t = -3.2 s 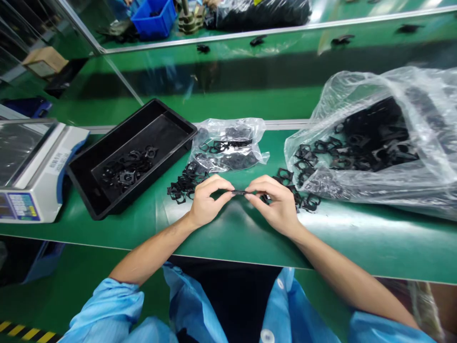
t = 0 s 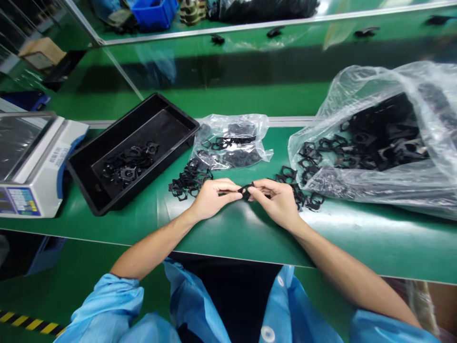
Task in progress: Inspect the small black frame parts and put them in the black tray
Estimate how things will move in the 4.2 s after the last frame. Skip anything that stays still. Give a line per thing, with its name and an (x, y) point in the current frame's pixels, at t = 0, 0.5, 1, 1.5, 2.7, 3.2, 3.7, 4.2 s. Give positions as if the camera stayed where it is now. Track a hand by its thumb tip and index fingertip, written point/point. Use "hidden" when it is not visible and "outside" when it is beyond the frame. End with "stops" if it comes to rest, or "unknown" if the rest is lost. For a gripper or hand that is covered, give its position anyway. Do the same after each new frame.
left hand: (245, 195)/(244, 192) (243, 190)/(241, 189) (244, 188)/(238, 186) (243, 187)/(238, 183) (244, 191)/(238, 183) (242, 189)/(237, 183) (241, 187)/(240, 182) (250, 192)/(243, 191)
right hand: (246, 188)/(248, 191) (248, 189)/(250, 194) (247, 186)/(248, 189) (245, 191)/(246, 185) (247, 192)/(248, 199) (252, 189)/(248, 196) (251, 189)/(246, 196) (250, 188)/(253, 202)

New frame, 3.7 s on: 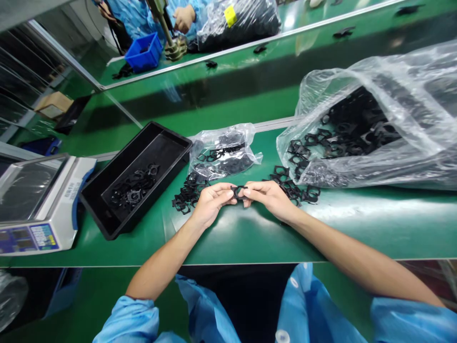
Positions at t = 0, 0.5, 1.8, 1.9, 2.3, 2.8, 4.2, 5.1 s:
left hand: (234, 191)/(234, 187) (243, 194)/(238, 194) (238, 195)/(238, 195) (240, 193)/(237, 192) (238, 192)/(235, 190) (236, 192)/(233, 190) (236, 196)/(234, 197) (238, 197)/(233, 194)

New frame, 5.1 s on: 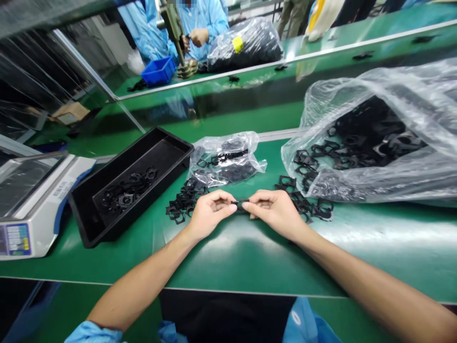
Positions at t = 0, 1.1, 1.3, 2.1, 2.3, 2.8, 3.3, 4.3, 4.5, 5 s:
small black plastic frame part: (240, 206) (237, 204) (239, 209) (239, 208) (238, 205) (241, 205) (215, 208) hidden hidden hidden
small black plastic frame part: hidden hidden hidden hidden hidden hidden hidden (286, 192) (266, 185) (241, 198)
left hand: (240, 207)/(234, 203) (234, 204)/(237, 203) (233, 207)/(237, 206) (231, 207)/(234, 206) (232, 205)/(235, 203) (236, 204)/(237, 204) (206, 208)/(207, 199) (200, 185)/(205, 184) (209, 177)/(215, 174) (233, 194)/(236, 192)
right hand: (238, 204)/(246, 212) (240, 206)/(237, 206) (241, 207)/(237, 208) (241, 207)/(244, 203) (239, 207)/(245, 203) (240, 202)/(244, 205) (238, 217)/(236, 215) (289, 188)/(300, 192) (261, 176)/(276, 182) (243, 195)/(242, 192)

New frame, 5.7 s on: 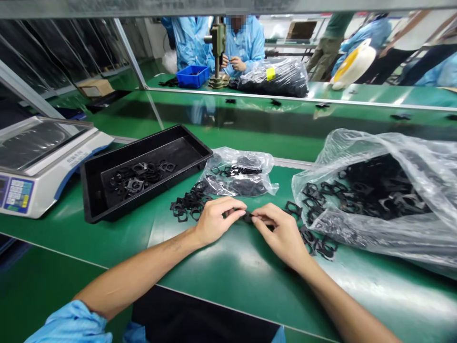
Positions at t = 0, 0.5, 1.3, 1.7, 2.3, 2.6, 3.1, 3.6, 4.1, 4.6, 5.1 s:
left hand: (245, 210)/(247, 211) (242, 211)/(246, 211) (243, 213)/(244, 215) (243, 214)/(245, 216) (243, 215)/(245, 217) (246, 219)/(248, 222) (246, 214)/(243, 211) (248, 212)/(242, 209) (244, 215)/(241, 214) (246, 215)/(241, 212) (245, 216)/(248, 210)
right hand: (252, 216)/(251, 219) (249, 217)/(254, 218) (251, 222)/(254, 223) (250, 222)/(254, 223) (251, 220)/(253, 221) (247, 222)/(254, 224) (255, 214)/(257, 219) (254, 216)/(259, 224) (255, 220)/(258, 227) (253, 221)/(255, 227) (257, 214)/(263, 223)

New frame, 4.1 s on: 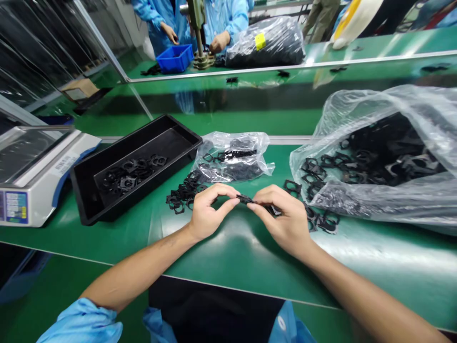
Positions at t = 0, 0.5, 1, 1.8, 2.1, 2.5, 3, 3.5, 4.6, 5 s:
left hand: (238, 199)/(235, 198) (240, 198)/(235, 196) (239, 199)/(242, 194) (241, 200)/(239, 201) (243, 200)/(237, 195) (244, 201)/(240, 197) (246, 207)/(243, 202) (244, 201)/(238, 199) stops
right hand: (249, 202)/(253, 209) (248, 204)/(251, 209) (250, 196)/(259, 204) (250, 202)/(250, 206) (245, 200)/(248, 199) (246, 201)/(250, 199) (246, 199)/(250, 211) (245, 199)/(251, 209) (245, 200)/(246, 206) (245, 200)/(245, 208)

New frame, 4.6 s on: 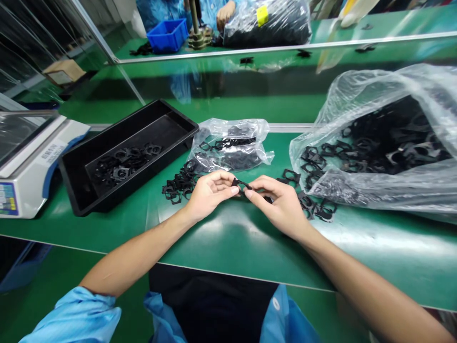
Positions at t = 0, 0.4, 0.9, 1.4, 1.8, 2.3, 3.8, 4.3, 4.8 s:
left hand: (242, 188)/(234, 183) (242, 189)/(233, 184) (242, 190)/(238, 184) (243, 197)/(241, 193) (243, 190)/(240, 187) (244, 199)/(237, 198) (244, 191)/(236, 191) (241, 187)/(237, 186) (240, 184)/(233, 179)
right hand: (243, 189)/(245, 194) (244, 189)/(244, 197) (246, 189)/(248, 200) (242, 190)/(245, 199) (244, 189)/(247, 198) (241, 193)/(242, 201) (244, 190)/(245, 191) (245, 188)/(244, 187) (248, 185)/(244, 184)

